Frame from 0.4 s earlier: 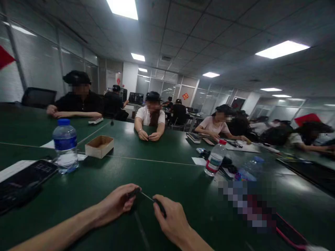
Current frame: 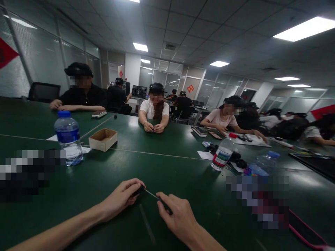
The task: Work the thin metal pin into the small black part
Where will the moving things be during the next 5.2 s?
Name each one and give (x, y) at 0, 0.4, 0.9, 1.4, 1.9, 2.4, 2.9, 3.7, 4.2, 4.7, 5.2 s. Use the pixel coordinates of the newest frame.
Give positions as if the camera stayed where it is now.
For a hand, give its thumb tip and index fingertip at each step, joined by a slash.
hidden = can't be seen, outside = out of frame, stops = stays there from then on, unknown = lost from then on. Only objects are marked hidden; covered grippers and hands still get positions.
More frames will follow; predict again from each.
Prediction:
small black part: (138, 191) (138, 193) (138, 192) (137, 194) (136, 192) (137, 193) (137, 199) (133, 193) (133, 195) stops
thin metal pin tool with dark handle: (160, 201) (160, 204) (161, 202) (159, 205) (158, 203) (159, 203) (162, 197) (156, 206) (156, 204) (156, 204) (155, 207)
left hand: (141, 182)/(145, 187) (143, 185)/(144, 193) (142, 183)/(146, 191) (141, 186)/(143, 191) (140, 184)/(144, 188) (142, 184)/(143, 191) (143, 188)/(145, 197) (137, 179)/(140, 190) stops
right hand: (160, 201)/(156, 194) (160, 209)/(154, 198) (160, 206)/(153, 195) (159, 206)/(153, 194) (158, 205)/(153, 193) (158, 208)/(152, 196) (162, 202)/(158, 191) (158, 210)/(153, 203) (157, 208)/(153, 200) (159, 209)/(152, 200) (158, 212)/(151, 202)

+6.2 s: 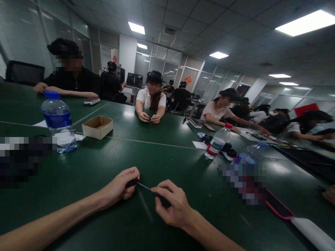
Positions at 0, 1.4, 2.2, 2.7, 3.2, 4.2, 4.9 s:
thin metal pin tool with dark handle: (155, 195) (155, 197) (155, 197) (156, 197) (154, 197) (153, 186) (153, 185)
left hand: (139, 171)/(137, 178) (144, 175)/(148, 186) (143, 176)/(148, 186) (144, 175)/(149, 186) (143, 171)/(148, 183) (140, 167)/(138, 174) (139, 168)/(137, 176)
right hand: (158, 199)/(151, 190) (174, 172)/(174, 167) (235, 183)/(243, 182) (233, 181)/(241, 181) unknown

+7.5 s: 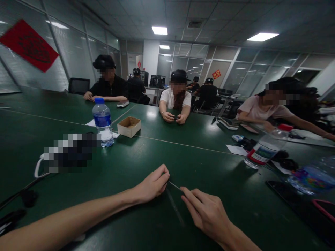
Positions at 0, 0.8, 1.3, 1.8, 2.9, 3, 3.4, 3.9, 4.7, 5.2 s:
small black part: (165, 181) (161, 187) (163, 184) (161, 189) (166, 180) (166, 178) (168, 174) stops
thin metal pin tool with dark handle: (184, 192) (185, 197) (185, 195) (185, 200) (187, 196) (187, 194) (187, 192) (188, 189) (189, 188) (189, 187)
left hand: (170, 172)/(168, 178) (171, 179)/(167, 183) (171, 173)/(168, 180) (172, 180)/(168, 187) (170, 170)/(171, 173) (170, 170)/(171, 171) (172, 181)/(170, 172) (171, 182)/(170, 172) (170, 174)/(174, 168) (169, 179)/(172, 168)
right hand: (186, 197)/(180, 187) (186, 200)/(180, 191) (186, 200)/(179, 188) (186, 204)/(179, 194) (185, 198)/(179, 190) (186, 196)/(180, 188) (187, 193)/(181, 187) (188, 190)/(182, 187) (190, 188)/(183, 184) (190, 188)/(183, 183)

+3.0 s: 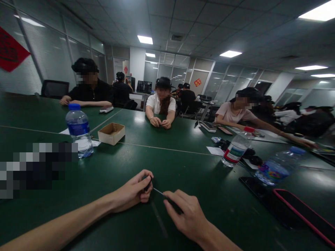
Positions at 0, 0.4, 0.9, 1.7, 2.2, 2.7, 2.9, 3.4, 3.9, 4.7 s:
small black part: (148, 185) (150, 181) (150, 183) (153, 180) (152, 181) (149, 182) (150, 183) (152, 183) (147, 185) (146, 189)
thin metal pin tool with dark handle: (169, 199) (169, 197) (170, 194) (171, 193) (171, 192) (171, 192) (171, 193) (171, 193) (167, 194) (167, 200)
left hand: (151, 176)/(153, 177) (153, 188)/(152, 178) (152, 189)/(152, 178) (151, 180)/(156, 173) (150, 185)/(155, 174) (150, 174)/(154, 174) (152, 176)/(155, 174) (153, 177)/(157, 179) (152, 175)/(155, 181) (151, 180)/(152, 187)
right hand: (167, 201)/(162, 194) (168, 199)/(163, 193) (170, 195)/(165, 192) (171, 193)/(165, 189) (171, 192)/(166, 188) (171, 193)/(166, 189) (170, 193)/(165, 189) (170, 194)/(165, 190) (167, 196)/(161, 190) (166, 201)/(158, 194)

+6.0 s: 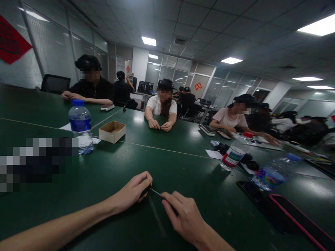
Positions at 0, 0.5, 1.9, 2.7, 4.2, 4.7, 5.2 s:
small black part: (146, 190) (146, 188) (147, 191) (143, 199) (144, 194) stops
thin metal pin tool with dark handle: (166, 200) (167, 199) (166, 202) (166, 207) (165, 204) stops
left hand: (153, 176)/(151, 185) (151, 173)/(150, 185) (153, 178)/(152, 187) (155, 187)/(154, 193) (153, 181)/(151, 191) (154, 176)/(154, 187) (154, 178)/(153, 191)
right hand: (166, 200)/(160, 195) (166, 200)/(160, 195) (166, 204)/(160, 196) (167, 211)/(160, 202) (164, 207)/(157, 198) (165, 202)/(159, 195) (164, 205)/(158, 195)

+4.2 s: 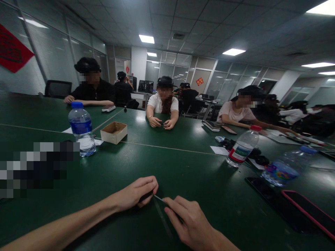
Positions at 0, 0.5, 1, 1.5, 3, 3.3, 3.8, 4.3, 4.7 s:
small black part: (147, 195) (148, 192) (148, 193) (146, 202) (146, 202) (144, 205) (149, 193) (145, 202) (147, 197)
thin metal pin tool with dark handle: (170, 206) (170, 204) (169, 203) (170, 211) (170, 211) (169, 213) (170, 202) (170, 211) (170, 207)
left hand: (156, 182)/(154, 192) (157, 177)/(157, 188) (157, 179)/(157, 192) (158, 189)/(155, 201) (159, 192)/(158, 197) (159, 194)/(158, 201) (155, 178)/(157, 186) (158, 193)/(158, 198) (156, 185)/(157, 192)
right hand: (168, 209)/(161, 200) (169, 204)/(163, 196) (169, 206)/(162, 196) (169, 214)/(162, 204) (169, 215)/(163, 205) (170, 215)/(162, 205) (169, 206)/(163, 195) (169, 216)/(162, 204) (169, 211)/(162, 198)

